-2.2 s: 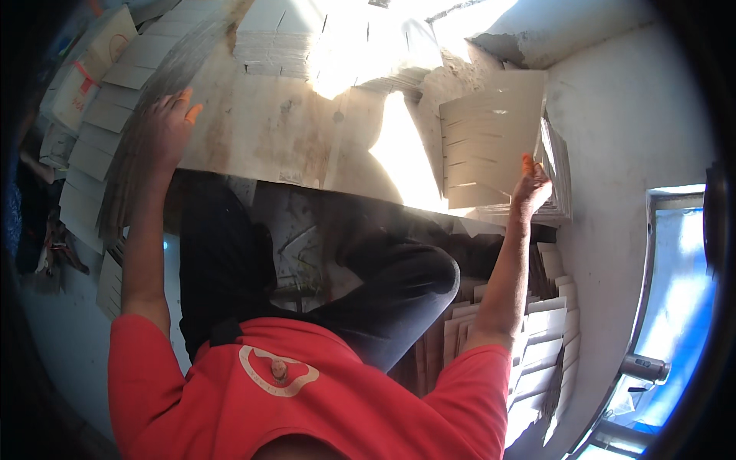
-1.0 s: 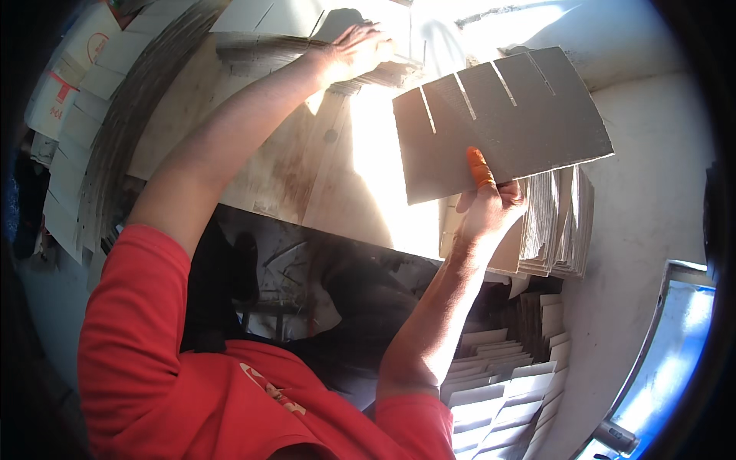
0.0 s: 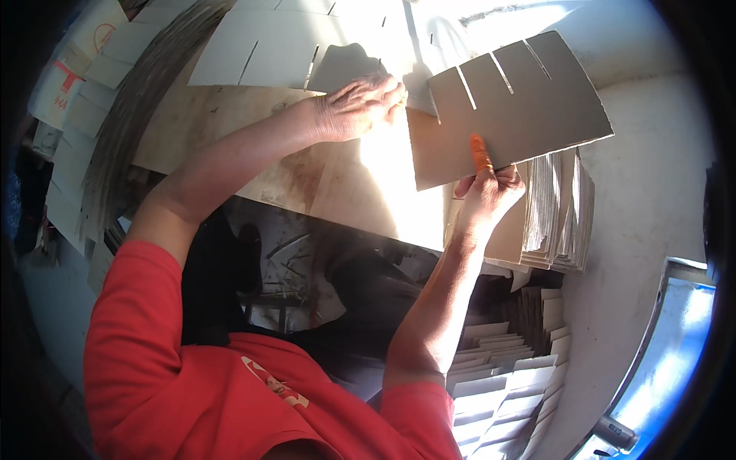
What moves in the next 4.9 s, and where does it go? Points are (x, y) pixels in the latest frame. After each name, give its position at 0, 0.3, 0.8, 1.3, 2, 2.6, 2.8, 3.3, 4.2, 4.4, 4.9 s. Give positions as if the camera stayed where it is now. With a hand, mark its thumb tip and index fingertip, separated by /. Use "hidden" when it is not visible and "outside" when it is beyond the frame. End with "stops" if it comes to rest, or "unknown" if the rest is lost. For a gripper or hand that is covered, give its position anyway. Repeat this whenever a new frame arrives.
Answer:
short slotted cardboard divider: (512, 112) (506, 105) (485, 91) (486, 92) (489, 96) (488, 92) (486, 89) (474, 107) (467, 99) stops
long slotted cardboard strip: (316, 53) (302, 89) (310, 127) (323, 119) (329, 122) (322, 137) (316, 151) (252, 170) (317, 169) (321, 170) (324, 181)
long slotted cardboard strip: hidden hidden hidden (316, 16) (324, 18) (312, 40) (305, 56) (304, 122) (323, 136) (326, 137) (324, 159)
long slotted cardboard strip: hidden hidden hidden hidden hidden hidden hidden (324, 28) (319, 18) (322, 22) (310, 50)
left hand: (392, 115)/(402, 104) (374, 148)/(383, 141) (401, 74)/(396, 42) (396, 61)/(387, 55) (390, 43)/(388, 41) (392, 92)/(406, 74) (395, 112)/(398, 101) (386, 179)/(394, 155) (396, 44)/(393, 43) (397, 58)/(397, 54) (399, 112)/(402, 103)
right hand: (479, 139)/(473, 147) (470, 136)/(460, 153) (444, 128)/(439, 147) (446, 127)/(440, 147) (450, 129)/(445, 148) (451, 128)/(443, 145) (443, 127)/(439, 143) (460, 137)/(453, 147) (448, 131)/(444, 143) (450, 128)/(446, 143) (452, 125)/(447, 147)

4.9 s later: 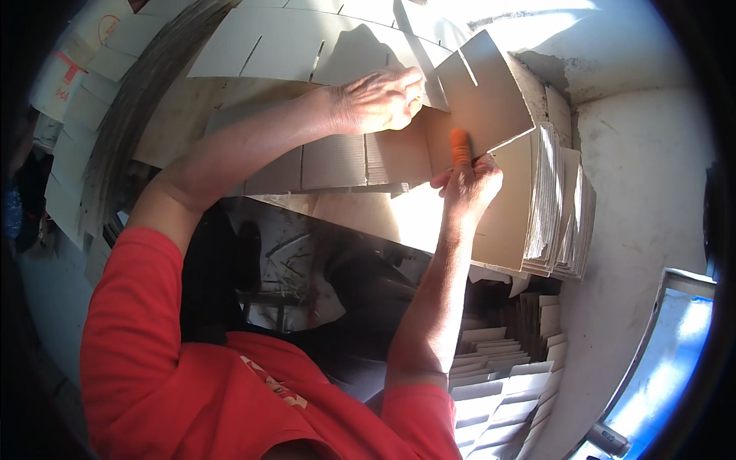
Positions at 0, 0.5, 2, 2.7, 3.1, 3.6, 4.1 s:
short slotted cardboard divider: (476, 108) (483, 118) (481, 117) (481, 100) (458, 80) (436, 175) (440, 194)
long slotted cardboard strip: (339, 191) hidden (336, 188) (317, 210) (310, 177) (317, 153) (322, 179)
long slotted cardboard strip: (331, 161) (251, 168) (332, 183) (314, 213) (304, 163) (338, 142) (338, 162)
long slotted cardboard strip: (320, 49) (311, 108) (344, 144) (216, 155) (322, 126) (352, 100) (345, 109)
long slotted cardboard strip: hidden (336, 18) (338, 32) (282, 94) (298, 89) (342, 71) (324, 75)
short slotted cardboard divider: hidden hidden (503, 233) (503, 233) (503, 233) (503, 233) (520, 240)
left hand: (407, 116)/(410, 107) (393, 175)/(397, 164) (421, 76)/(432, 62) (402, 130)/(403, 123) (353, 92)/(361, 29) (351, 109)/(344, 52) (332, 152)/(347, 123)
right hand: (461, 131)/(454, 152) (482, 139)/(475, 147) (467, 142)/(486, 138) (457, 143)/(516, 114) (434, 99)/(439, 82) (510, 211)/(545, 202) (533, 223)/(546, 225)

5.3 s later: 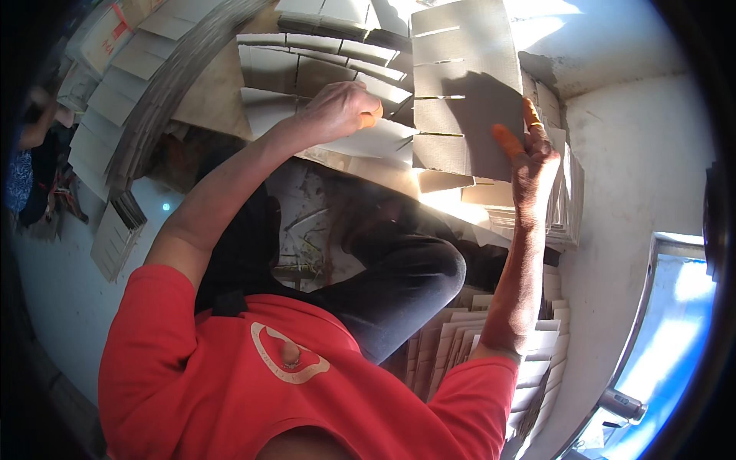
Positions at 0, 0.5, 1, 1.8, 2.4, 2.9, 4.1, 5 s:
long slotted cardboard strip: (345, 108) (352, 102) (352, 102) (352, 102) (352, 102) (352, 102) (347, 110) (307, 98)
long slotted cardboard strip: (342, 47) (342, 47) (342, 47) (340, 43) (339, 44) (311, 38) stops
short slotted cardboard divider: (466, 92) (455, 91) (439, 90) (432, 88) (408, 93) (403, 167) stops
short slotted cardboard divider: hidden hidden hidden hidden (499, 138) (499, 138) (459, 67) (399, 62)
left hand: (371, 117)/(372, 113) (352, 86)/(350, 85) (356, 91)/(356, 88) (355, 41)/(360, 38) (355, 42)/(358, 38) (332, 57)/(341, 31) (330, 126)/(334, 114) (336, 119)/(338, 114)
right hand: (500, 127)/(524, 99) (493, 127)/(514, 101) (478, 120)/(495, 92) (476, 123)/(488, 90) (430, 145)/(432, 93) (505, 156)/(520, 146) (503, 122)/(525, 92) (449, 102)/(459, 65)

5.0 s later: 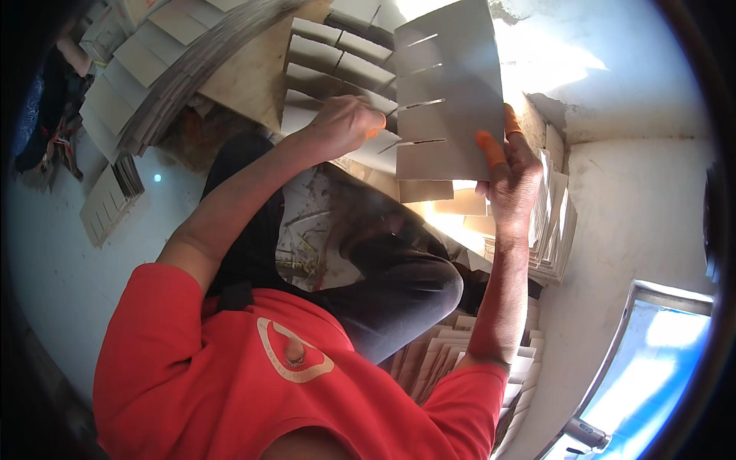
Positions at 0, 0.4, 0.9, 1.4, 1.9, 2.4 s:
long slotted cardboard strip: (366, 109) (365, 109) (362, 109) (364, 104) (364, 104) (384, 112)
long slotted cardboard strip: (362, 75) (362, 75) (362, 75) (362, 75) (382, 84) (379, 73)
short slotted cardboard divider: (449, 94) (441, 90) (424, 95) (410, 98) stops
left hand: (372, 131)/(375, 126) (373, 128)/(377, 124) (372, 127)/(377, 126) (376, 135)/(382, 135) (371, 92)/(371, 79) (365, 98)/(354, 92)
right hand: (487, 142)/(501, 111) (481, 125)/(488, 94) (454, 124)/(463, 93) (429, 143)/(436, 100) (425, 149)/(436, 110) (426, 151)/(440, 110)

